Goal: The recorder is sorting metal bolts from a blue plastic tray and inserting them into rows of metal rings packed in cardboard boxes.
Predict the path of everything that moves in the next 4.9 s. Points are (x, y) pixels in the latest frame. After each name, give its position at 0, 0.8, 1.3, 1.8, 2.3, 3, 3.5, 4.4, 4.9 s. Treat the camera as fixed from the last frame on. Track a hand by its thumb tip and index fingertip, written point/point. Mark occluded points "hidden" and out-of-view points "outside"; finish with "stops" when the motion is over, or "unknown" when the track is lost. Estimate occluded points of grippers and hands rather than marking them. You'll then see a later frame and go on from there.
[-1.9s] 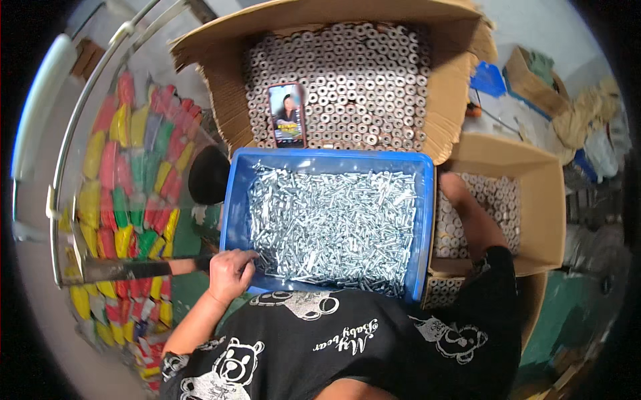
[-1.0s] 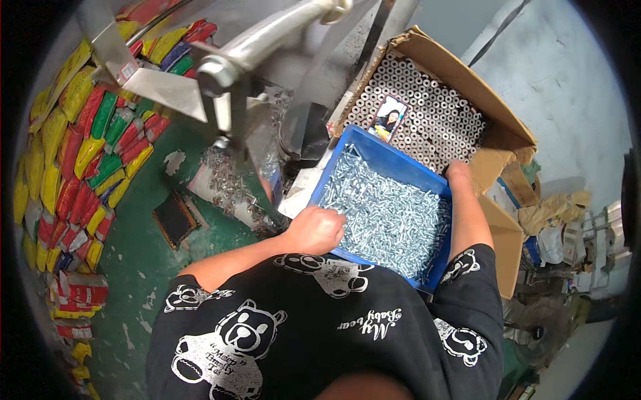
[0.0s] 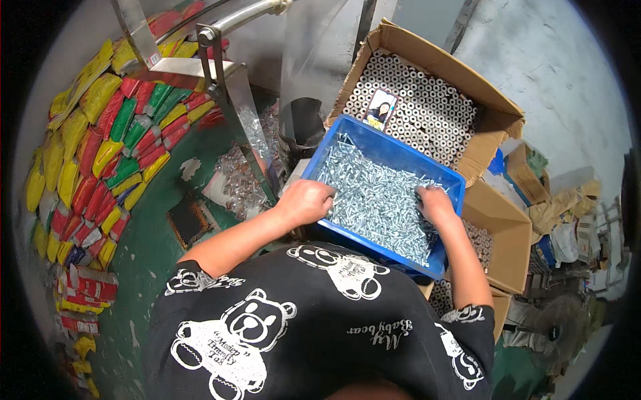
small bunch of silver bolts: hidden (422, 184) (383, 161) (373, 155) (358, 145) hidden hidden hidden hidden
left hand: (329, 200)/(329, 197) (327, 197)/(328, 194) (332, 203)/(332, 201) (335, 208)/(331, 207) (332, 209)/(332, 206) (316, 194)/(322, 192) (317, 198)/(324, 195) (303, 202)/(309, 200) (299, 200)/(304, 200)
right hand: (419, 202)/(418, 190) (423, 190)/(424, 188) (382, 162)/(383, 165) (369, 151)/(372, 157) (364, 137)/(360, 133) (444, 339)/(443, 339) (442, 353)/(442, 356) (433, 262)/(435, 262) (425, 223)/(422, 227)

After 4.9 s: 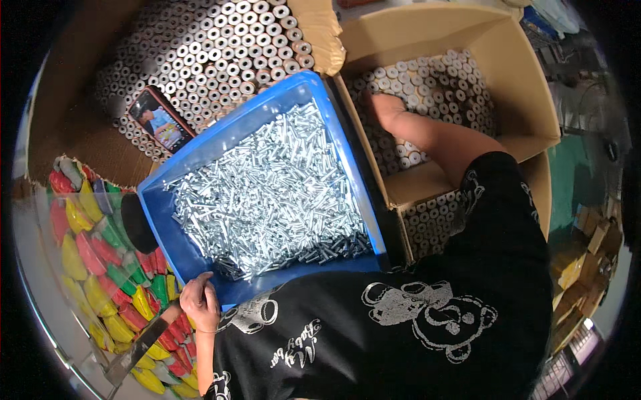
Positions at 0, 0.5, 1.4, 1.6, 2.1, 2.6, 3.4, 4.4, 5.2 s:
handful of metal rings: hidden hidden (328, 30) (264, 65) (139, 189) hidden hidden hidden hidden
small bunch of silver bolts: hidden hidden hidden hidden hidden hidden (275, 124) (196, 182) hidden
left hand: (205, 284)/(208, 276) (214, 280)/(214, 274) (228, 269)/(227, 268) (226, 270)/(225, 271) (224, 268)/(225, 265) (218, 259)/(218, 252) (216, 262)/(216, 253) (226, 268)/(226, 265) (207, 266)/(208, 256)
right hand: (367, 103)/(370, 106) (371, 95)/(359, 97) (325, 34)/(333, 17) (323, 34)/(336, 18) (119, 190)/(127, 176) (307, 114)/(298, 97) (275, 130)/(267, 117) (183, 182)/(199, 178) (520, 187)/(511, 176)

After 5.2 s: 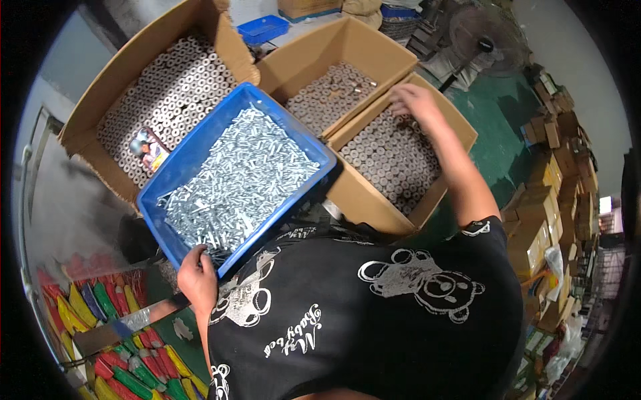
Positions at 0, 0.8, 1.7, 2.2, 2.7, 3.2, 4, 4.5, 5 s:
left hand: (202, 254)/(201, 246) (212, 243)/(210, 239) (209, 251)/(209, 247) (210, 250)/(211, 247) (206, 253)/(207, 248) (208, 265)/(207, 259) (214, 268)/(211, 260) (205, 273)/(206, 268) (209, 270)/(209, 264)
right hand: (400, 93)/(392, 95) (460, 129)/(462, 133) (431, 117)/(439, 116) (428, 123)/(433, 128) (414, 131)/(418, 134) (362, 50)/(364, 53) (351, 76)/(356, 74) (351, 81)/(361, 78) (343, 99)/(348, 94)

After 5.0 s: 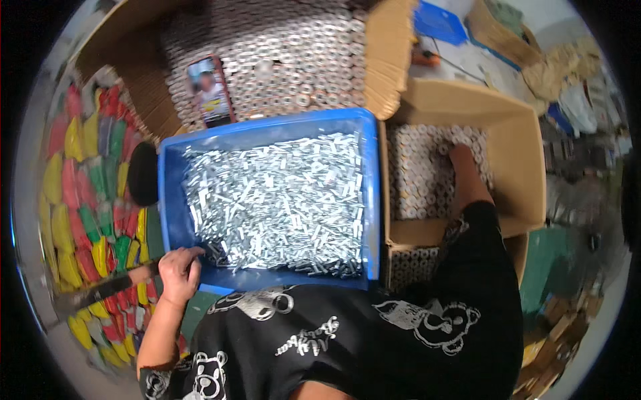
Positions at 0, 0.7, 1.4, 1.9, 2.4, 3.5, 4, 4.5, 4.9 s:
handful of metal rings: hidden (337, 80) (186, 137) hidden hidden hidden hidden hidden hidden
small bunch of silver bolts: hidden hidden hidden hidden hidden (270, 174) (152, 152) hidden hidden
left hand: (195, 261)/(199, 255) (210, 253)/(207, 256) (217, 254)/(217, 254) (211, 247)/(214, 241) (205, 245)/(207, 237) (212, 252)/(213, 251) (215, 251)/(215, 249) (200, 250)/(204, 243) (199, 248)/(203, 240)
right hand: (449, 153)/(457, 152) (329, 76)/(344, 67) (168, 138)/(194, 135) (307, 151)/(303, 134) (318, 144)/(319, 136) (271, 175)/(272, 171) (144, 147)/(148, 133) (477, 210)/(471, 196) (457, 240)/(459, 234)

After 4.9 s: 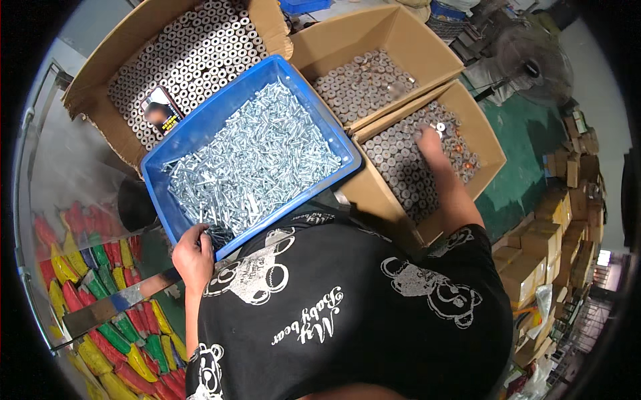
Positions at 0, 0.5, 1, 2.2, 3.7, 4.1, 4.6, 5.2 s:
left hand: (202, 235)/(203, 227) (202, 244)/(202, 237) (211, 245)/(209, 238) (219, 227)/(218, 231) (207, 228)/(207, 224) (212, 225)/(212, 226) (224, 220)/(223, 219) (222, 225)/(222, 224)
right hand: (417, 134)/(417, 130) (409, 68)/(403, 71) (363, 79)/(364, 80) (177, 116)/(186, 101) (239, 100)/(239, 101) (223, 160)/(222, 155) (238, 145)/(226, 143) (134, 179)/(136, 171)

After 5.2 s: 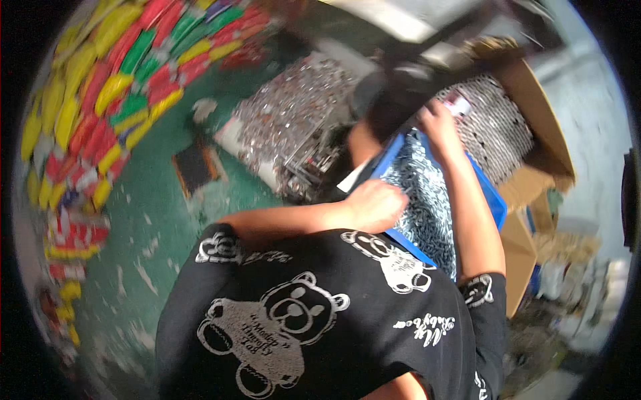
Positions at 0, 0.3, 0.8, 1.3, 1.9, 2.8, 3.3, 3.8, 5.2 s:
handful of metal rings: hidden hidden hidden (480, 313) (487, 260) (484, 176) (486, 165) hidden hidden
left hand: (398, 213)/(394, 210) (391, 203)/(391, 199) (384, 192)/(388, 188) (374, 192)/(378, 188) (376, 204)/(382, 199) (393, 212)/(390, 209) (395, 211)/(390, 209) (392, 204)/(392, 202) (391, 200)/(388, 196)
right hand: (422, 107)/(420, 102) (479, 199)/(475, 188) (461, 312)/(462, 310) (493, 299)/(489, 295) (467, 255)/(468, 255) (481, 183)/(487, 178) (479, 158)/(487, 161) (434, 135)/(436, 121) (473, 176)/(468, 179)

